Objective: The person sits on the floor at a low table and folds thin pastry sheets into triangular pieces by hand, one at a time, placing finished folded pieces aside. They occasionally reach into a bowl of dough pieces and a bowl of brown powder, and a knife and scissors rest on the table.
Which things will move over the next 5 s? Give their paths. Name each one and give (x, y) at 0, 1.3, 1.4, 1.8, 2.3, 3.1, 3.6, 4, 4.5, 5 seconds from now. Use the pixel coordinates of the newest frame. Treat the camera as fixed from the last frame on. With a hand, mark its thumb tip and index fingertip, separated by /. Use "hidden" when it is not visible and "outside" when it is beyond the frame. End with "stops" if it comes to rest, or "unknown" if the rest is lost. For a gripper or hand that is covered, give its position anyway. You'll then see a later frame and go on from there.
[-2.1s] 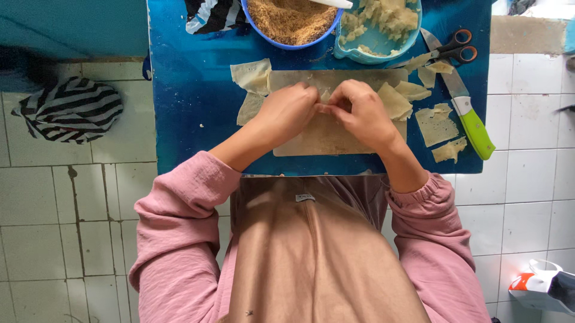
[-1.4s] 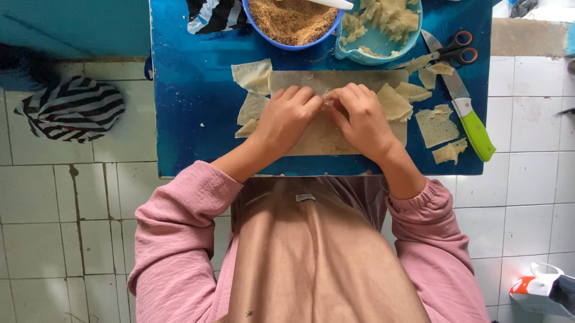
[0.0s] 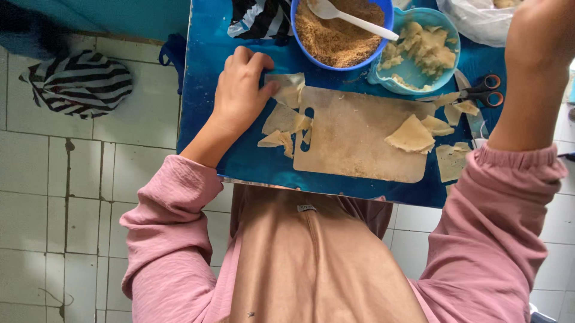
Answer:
thin translucent pastry wrapper: (287, 89) (286, 92) (287, 93) (303, 115) (357, 131) (355, 130) (345, 129) stops
pale pastry sheet piece: (283, 119) (283, 119) (283, 119) (283, 119) (283, 119) (283, 119) (283, 119) (294, 109) (311, 125) (349, 138)
left hand: (273, 85)/(266, 64) (271, 79)/(275, 72) (274, 80)/(279, 72) (299, 102)/(307, 89) (341, 128)/(347, 115) (333, 140)/(352, 122) (314, 135)/(324, 116) (286, 110)/(280, 105) (309, 134)/(303, 103) (277, 117)/(275, 113)

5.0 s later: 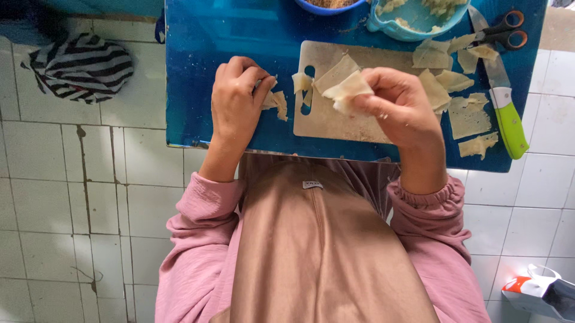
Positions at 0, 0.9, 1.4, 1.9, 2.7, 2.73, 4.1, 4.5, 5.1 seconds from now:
thin translucent pastry wrapper: (337, 74) (337, 74) (347, 75) stops
pale pastry sheet piece: (349, 91) (336, 120) (346, 97) (351, 94) stops
left hand: (269, 75)/(266, 70) (324, 117)/(331, 111) (337, 91)/(328, 80) (337, 88)/(325, 71) (339, 90)/(318, 80) (339, 89)/(317, 80) (344, 86)/(325, 80) (343, 88)/(329, 81) (341, 87)/(331, 85)
right hand: (363, 100)/(357, 92) (359, 119)/(349, 104) (358, 91)/(365, 79) (379, 36)/(382, 14) (381, 37)/(386, 21) (382, 36)/(388, 19) (402, 47)/(399, 21) (388, 3)/outside outside

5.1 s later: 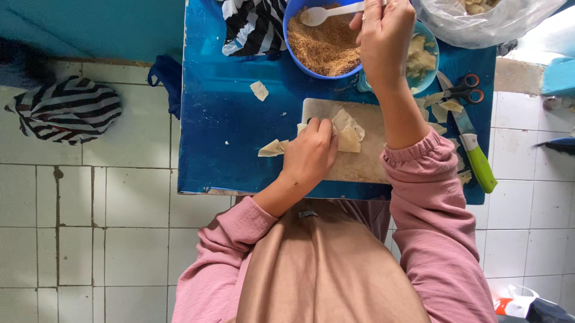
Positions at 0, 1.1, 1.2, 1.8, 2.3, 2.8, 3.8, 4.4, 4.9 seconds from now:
white plastic spoon: (340, 11) (371, 143) (368, 150) (359, 47) (388, 58) stops
left hand: (336, 136)/(327, 133) (325, 139)/(320, 135) (324, 138)/(321, 135) (331, 140)/(328, 136) (332, 142)/(327, 139) (325, 145)/(328, 139) (330, 139)/(325, 135) (332, 131)/(327, 128) (328, 136)/(329, 130)
right hand: outside/(356, 17) (397, 149)/(394, 145) (386, 161)/(386, 157) (368, 37)/(365, 33) (354, 131)/(361, 131) (349, 135)/(354, 130) (342, 138)/(344, 132) (340, 132)/(343, 127) (342, 130)/(343, 124)

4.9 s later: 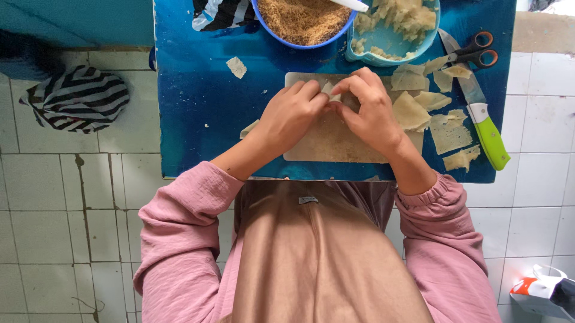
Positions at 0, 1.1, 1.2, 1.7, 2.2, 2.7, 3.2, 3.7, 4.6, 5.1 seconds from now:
thin translucent pastry wrapper: (331, 94) (330, 89) (330, 84) (326, 72) hidden hidden hidden hidden hidden hidden
triangular pastry sheet: (410, 111) (410, 111) (410, 111) (410, 111) (410, 111) (394, 113) (320, 111) (307, 125) (334, 106) (334, 106)
left hand: (320, 111)/(320, 105) (311, 105)/(319, 80) (309, 99)/(317, 72) (265, 103)/(255, 76) (239, 126)/(222, 107) (228, 129)/(227, 126) (313, 125)/(311, 108) (302, 120)/(307, 113) (286, 105)/(279, 98) (288, 108)/(281, 101)
right hand: (335, 104)/(336, 97) (341, 95)/(336, 86) (340, 97)/(334, 83) (336, 79)/(343, 72) unknown

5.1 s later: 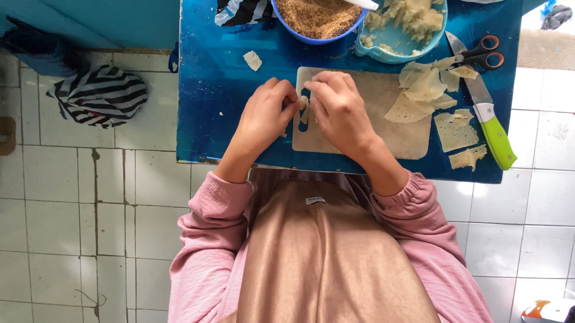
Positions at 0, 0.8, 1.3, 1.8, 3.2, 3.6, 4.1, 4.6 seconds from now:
white plastic spoon: (363, 3) (363, 3) (363, 3) (363, 3) (363, 3) (363, 3) outside outside
small curled pastry strip: (303, 102) (339, 121) (343, 114) (343, 114) hidden hidden hidden hidden
left hand: (298, 104)/(291, 97) (333, 116)/(330, 102) (332, 110)/(322, 101) (332, 106)/(326, 99) (330, 104)/(324, 96) (331, 104)/(325, 96) (331, 108)/(321, 106) (329, 106)/(323, 105)
right hand: (314, 102)/(307, 85) (351, 118)/(353, 113) (387, 64)/(391, 55) (385, 53)/(386, 49) (370, 99)/(355, 76) (399, 57)/(400, 44) outside outside

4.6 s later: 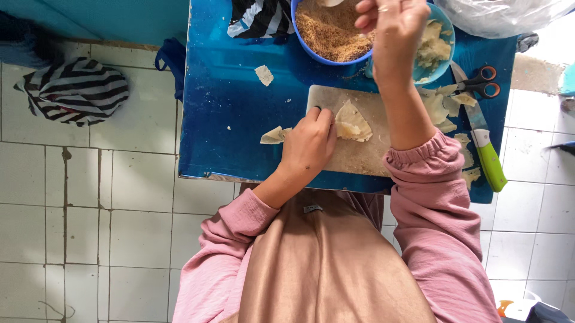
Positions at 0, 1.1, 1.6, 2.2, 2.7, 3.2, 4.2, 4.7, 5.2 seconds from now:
white plastic spoon: (346, 3) (389, 135) (361, 60) (334, 113) (335, 111) (316, 25) (304, 32) stops
left hand: (334, 125)/(327, 124) (335, 130)/(331, 127) (338, 132)/(336, 130) (340, 133)/(337, 131) (339, 133)/(336, 131) (339, 133)/(336, 132) (340, 134)/(343, 126) (339, 135)/(340, 127) (340, 136)/(335, 132)
right hand: outside/(366, 5) (406, 138)/(394, 131) (395, 16)/(384, 23) (353, 109)/(352, 104) (356, 109)/(360, 107) (362, 32)/(357, 26) (361, 132)/(366, 127) (351, 134)/(351, 127) (351, 127)/(356, 127)

